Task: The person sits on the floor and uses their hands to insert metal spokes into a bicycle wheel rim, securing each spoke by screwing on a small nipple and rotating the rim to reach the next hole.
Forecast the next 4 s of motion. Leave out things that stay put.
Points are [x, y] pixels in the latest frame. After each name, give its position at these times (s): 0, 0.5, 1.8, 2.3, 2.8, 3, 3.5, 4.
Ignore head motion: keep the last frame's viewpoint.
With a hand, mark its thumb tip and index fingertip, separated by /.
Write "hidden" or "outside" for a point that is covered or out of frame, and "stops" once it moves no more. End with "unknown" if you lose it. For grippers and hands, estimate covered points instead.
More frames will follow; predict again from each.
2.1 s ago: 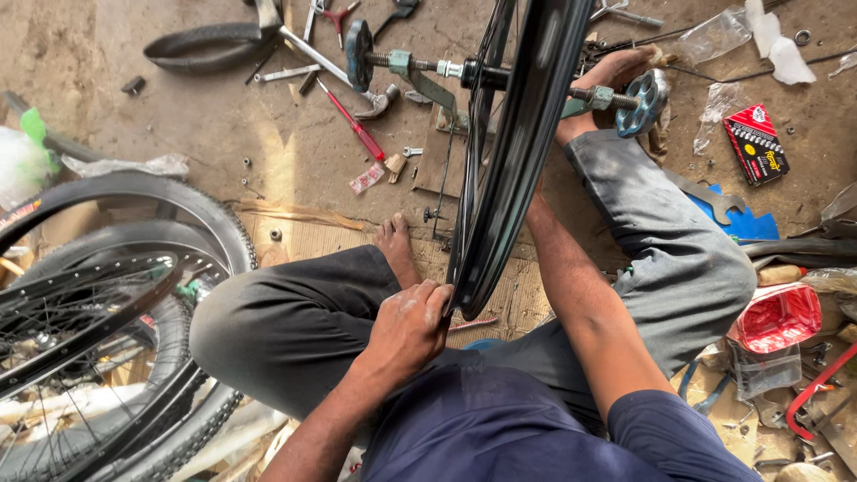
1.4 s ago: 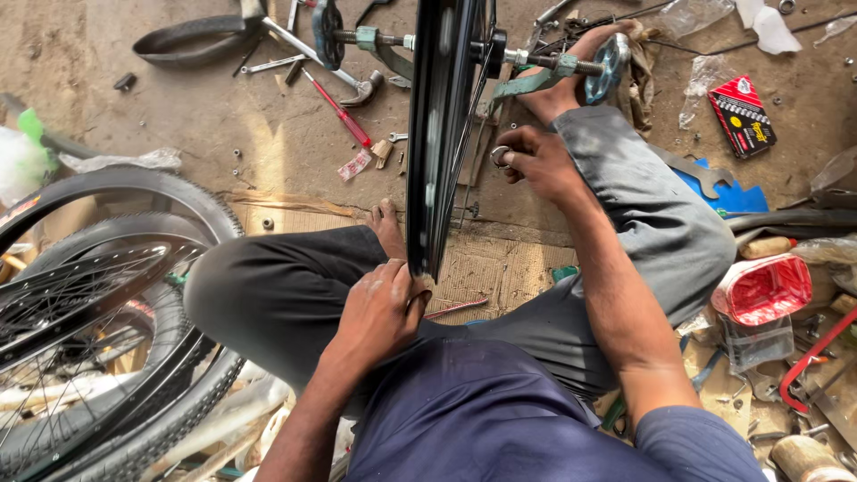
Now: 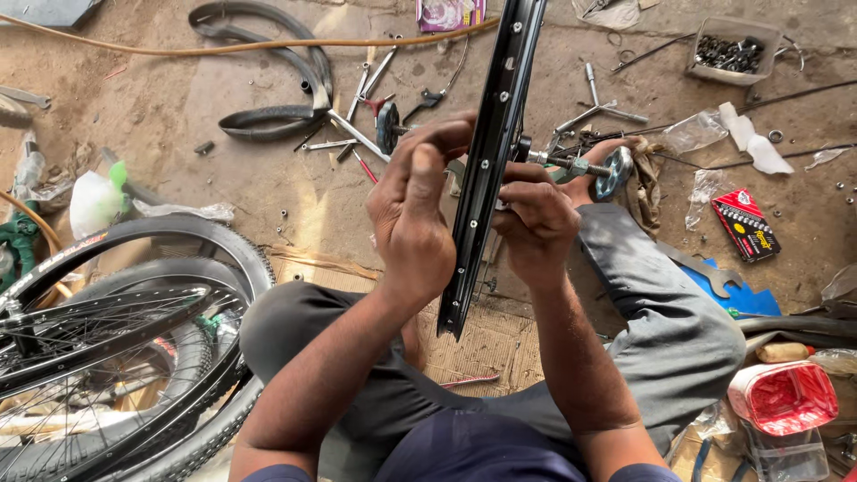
black spoked bicycle wheel: [495, 147] [499, 152] [515, 148] [515, 146] [514, 145] [512, 143] [511, 144] [510, 134]
small round metal spoke wrench: [502, 204] hidden hidden hidden hidden hidden hidden [553, 170]
left hand: [430, 155]/[464, 135] [497, 146]/[499, 113] [488, 201]/[486, 144] [491, 199]/[492, 148] [491, 205]/[490, 152] [491, 200]/[490, 151] [491, 197]/[490, 150] [484, 226]/[484, 161]
right hand: [497, 211]/[503, 190] [495, 235]/[497, 202] [502, 190]/[515, 176] [513, 167]/[519, 151] [529, 213]/[519, 177] [533, 190]/[516, 160] [540, 169]/[519, 149] [564, 194]/[561, 184]

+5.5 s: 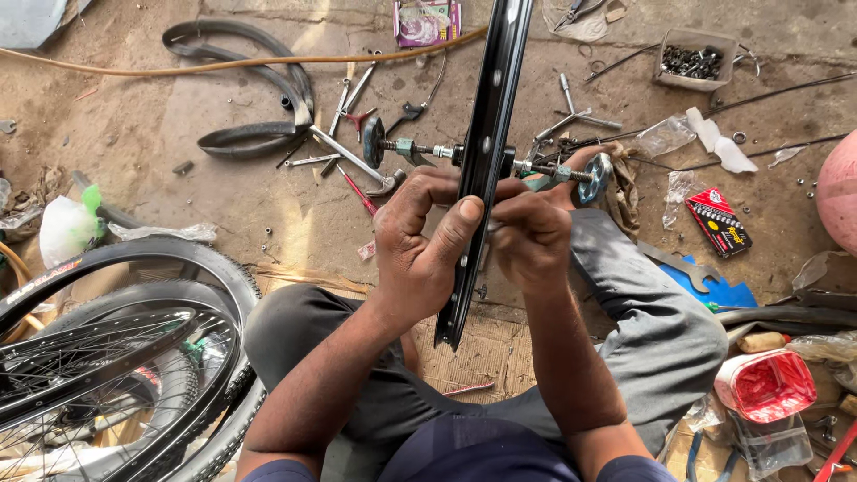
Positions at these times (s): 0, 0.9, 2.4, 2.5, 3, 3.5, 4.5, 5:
black spoked bicycle wheel: [487, 154] [498, 151] [493, 148] [492, 154] [488, 172] [488, 172] [430, 186] [462, 191]
small round metal spoke wrench: [494, 225] hidden [555, 97] [558, 104] [548, 115] hidden hidden [726, 422]
left hand: [473, 201]/[468, 195] [475, 213]/[467, 182] [499, 27]/outside [469, 103]/[473, 75] [363, 258]/[386, 256] [331, 273]/[338, 267] [403, 308]/[373, 272] [357, 294]/[340, 270]
right hand: [503, 235]/[493, 214] [481, 194]/[497, 183] [550, 100]/[558, 103] [551, 104]/[560, 107] [542, 111]/[553, 114] [534, 121]/[537, 126] [657, 180]/[654, 180] [702, 404]/[692, 407]

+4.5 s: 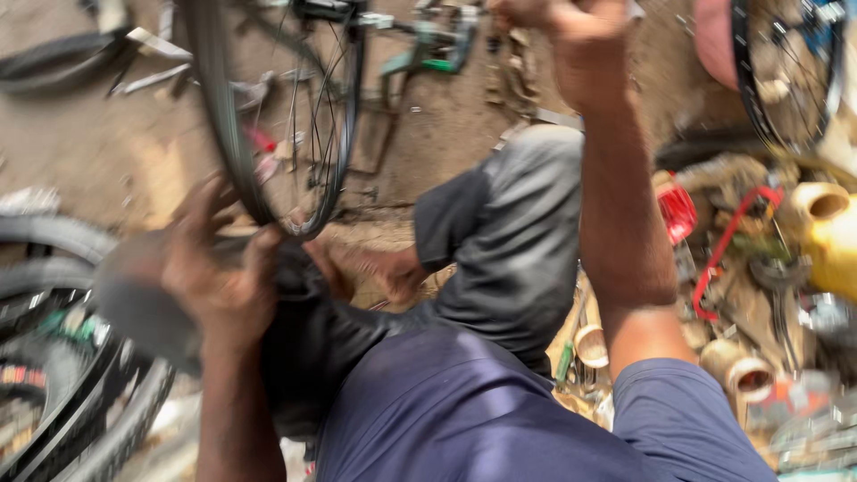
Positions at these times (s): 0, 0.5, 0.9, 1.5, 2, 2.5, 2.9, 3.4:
black spoked bicycle wheel: [279, 74] [322, 73] [324, 70] [329, 65] [218, 52] [258, 25] outside [248, 9]
small round metal spoke wrench: hidden [626, 260] [556, 210] hidden hidden [547, 179] [460, 25] [440, 33]
left hand: [273, 226]/[218, 191] [208, 224]/[177, 200] unknown
right hand: [532, 5]/[528, 6] [606, 250]/[599, 255] [535, 216]/[553, 206] [526, 221]/[523, 222] [536, 210]/[535, 206] [532, 179]/[534, 175] [434, 40]/[442, 30] [414, 49]/[430, 54]

